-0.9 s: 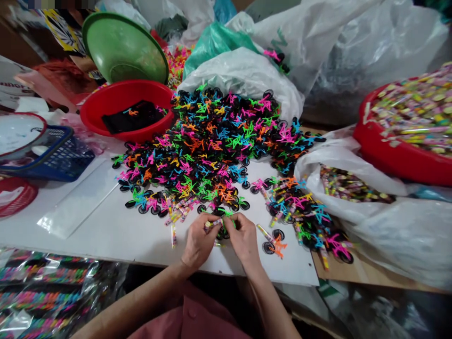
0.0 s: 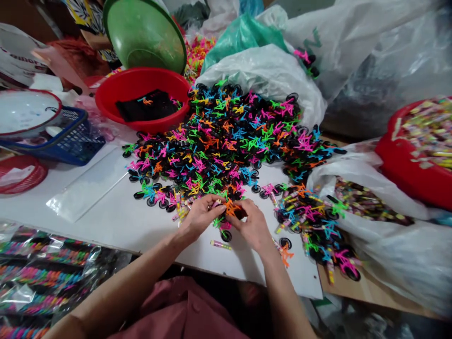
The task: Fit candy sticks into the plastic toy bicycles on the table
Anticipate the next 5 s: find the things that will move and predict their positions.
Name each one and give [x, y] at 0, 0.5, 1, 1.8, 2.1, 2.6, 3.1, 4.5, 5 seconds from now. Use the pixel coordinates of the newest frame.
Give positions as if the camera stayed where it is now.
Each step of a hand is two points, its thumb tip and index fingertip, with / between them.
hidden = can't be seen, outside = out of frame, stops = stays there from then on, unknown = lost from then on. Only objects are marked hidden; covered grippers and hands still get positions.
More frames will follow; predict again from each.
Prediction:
orange toy bicycle: [232, 209] [233, 216] [234, 232] [214, 246] [290, 199] [290, 199] [290, 199] hidden hidden
pink toy bicycle: hidden hidden hidden hidden hidden hidden hidden [240, 189] [249, 192]
wrapped candy stick: [216, 203] [220, 217] [226, 233] hidden hidden hidden hidden hidden hidden
left hand: [227, 206]/[226, 202] [224, 221]/[225, 218] [228, 238]/[227, 231] [200, 250]/[202, 240] [168, 204]/[175, 203] [174, 197]/[178, 192] [170, 240]/[179, 243] [220, 209]/[221, 208] [223, 199]/[222, 201]
right hand: [229, 215]/[229, 207] [235, 215]/[232, 218] [235, 227]/[236, 233] [222, 244]/[223, 247] [229, 203]/[224, 194] [191, 197]/[187, 195] [223, 248]/[217, 245] [244, 192]/[242, 189] [244, 192]/[241, 190]

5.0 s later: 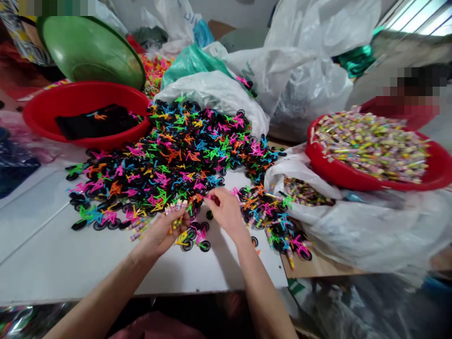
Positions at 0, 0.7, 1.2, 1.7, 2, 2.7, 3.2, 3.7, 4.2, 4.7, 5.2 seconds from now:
pink toy bicycle: [210, 200] [210, 209] [191, 225] [194, 228] [205, 226] [273, 199] hidden hidden hidden hidden hidden
green toy bicycle: [215, 212] [215, 212] [215, 212] [215, 212] [215, 212] [219, 213] [196, 241] [201, 234] hidden hidden hidden
blue toy bicycle: hidden hidden hidden hidden hidden hidden [207, 186] [207, 186] [211, 182] [185, 221] [194, 233]
bunch of wrapped candy sticks: [177, 211] [174, 212] [174, 228] [178, 237] [187, 233] [175, 230] [170, 239] [179, 237] [173, 229] [160, 214] [166, 229]
left hand: [186, 211]/[186, 213] [190, 215]/[186, 217] [185, 234]/[182, 229] [188, 239]/[185, 237] [199, 234]/[195, 234] [188, 233]/[190, 229] [187, 245]/[180, 245] [195, 238]/[192, 240] [188, 229]/[187, 224] [176, 214]/[173, 211] [183, 234]/[184, 232]
right hand: [206, 200]/[204, 199] [203, 210]/[205, 216] [193, 220]/[194, 228] [195, 226]/[198, 234] [213, 224]/[212, 230] [212, 218]/[221, 224] [194, 236]/[199, 242] [209, 228]/[213, 235] [212, 182]/[214, 175] [181, 222]/[181, 219] [194, 228]/[193, 223]

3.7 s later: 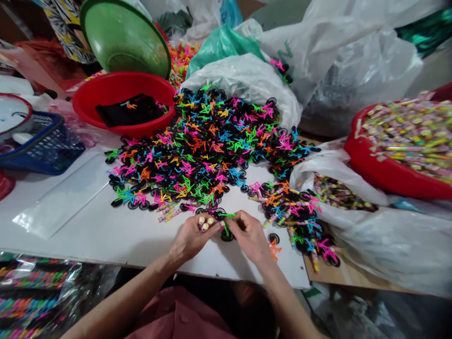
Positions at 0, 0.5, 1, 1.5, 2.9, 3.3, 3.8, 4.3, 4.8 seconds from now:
blue toy bicycle: [238, 176] [236, 174] [212, 210] [223, 222] hidden hidden hidden hidden hidden
blue toy bicycle: hidden hidden hidden hidden [219, 207] [213, 211] [225, 208] [218, 227] [283, 203]
bunch of wrapped candy sticks: [206, 223] [200, 215] [190, 200] [196, 215] [196, 207] [196, 209] [191, 208] [197, 224] [199, 210]
left hand: [221, 227]/[216, 228] [215, 217]/[212, 212] [205, 201]/[200, 198] [213, 221]/[212, 219] [215, 209]/[209, 208] [208, 215]/[201, 216] [204, 213]/[204, 210] [213, 226]/[211, 227] [216, 217]/[216, 211]
right hand: [236, 219]/[239, 227] [237, 174]/[238, 168] [209, 210]/[208, 207] [223, 216]/[221, 212] [214, 210]/[211, 207] [215, 218]/[215, 204] [223, 210]/[225, 218] [219, 221]/[223, 229] [272, 211]/[274, 212]

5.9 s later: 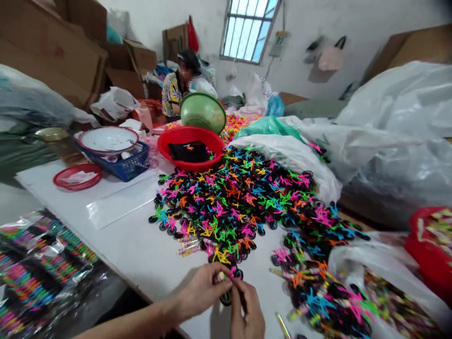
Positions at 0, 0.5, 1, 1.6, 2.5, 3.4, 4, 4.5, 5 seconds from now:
pink toy bicycle: [230, 282] hidden hidden [249, 288] [301, 259] hidden hidden hidden hidden
bunch of wrapped candy sticks: [221, 277] [205, 272] [218, 274] [236, 276] hidden hidden hidden hidden hidden
bunch of wrapped candy sticks: hidden hidden hidden hidden [194, 247] [168, 275] [154, 250] [152, 260] [185, 241]
left hand: [231, 285]/[233, 282] [222, 280]/[221, 273] [259, 255]/[257, 255] [242, 284]/[238, 277] [191, 255]/[196, 246] [167, 275]/[169, 278] [155, 255]/[156, 250] [159, 259]/[160, 258] unknown

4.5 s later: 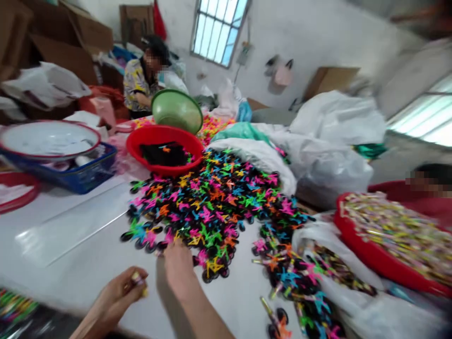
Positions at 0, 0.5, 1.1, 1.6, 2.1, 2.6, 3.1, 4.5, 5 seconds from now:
green toy bicycle: hidden hidden hidden hidden hidden hidden hidden [222, 278] [294, 293]
bunch of wrapped candy sticks: [139, 282] [177, 251] [213, 247] [201, 246] [211, 258] [228, 265] [219, 268] [199, 270] [208, 281]
right hand: [175, 252]/[171, 246] [179, 261]/[177, 255] [253, 203]/[256, 188] [236, 253]/[232, 245] [208, 291]/[197, 283] [227, 295]/[217, 286] [249, 228]/[252, 225] [224, 268]/[223, 277] [286, 283]/[289, 287]

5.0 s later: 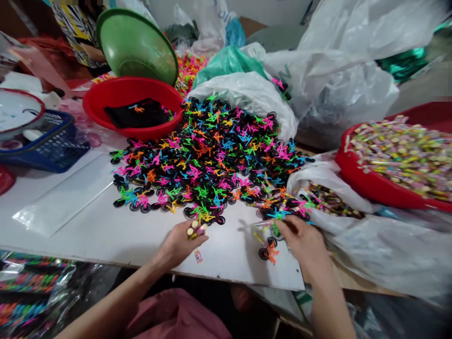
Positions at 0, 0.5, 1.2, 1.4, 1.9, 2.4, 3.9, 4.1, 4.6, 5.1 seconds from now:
pink toy bicycle: hidden hidden [223, 190] [217, 194] [225, 209] [234, 225] [223, 214] [220, 214] [217, 221] hidden
bunch of wrapped candy sticks: [196, 229] [192, 239] [174, 199] [157, 199] [180, 208] [205, 218] [202, 213] [193, 212] [189, 226] hidden
left hand: [206, 240]/[204, 238] [198, 240]/[200, 239] [184, 205]/[181, 200] [173, 201]/[169, 195] unknown
right hand: [270, 219]/[273, 222] [236, 195]/[231, 189] [216, 189]/[216, 184] [214, 193]/[214, 188] [257, 192]/[253, 188] [237, 228]/[231, 218] [220, 214]/[225, 215] [217, 212]/[217, 217] [215, 210]/[221, 221] [181, 100]/[183, 99]

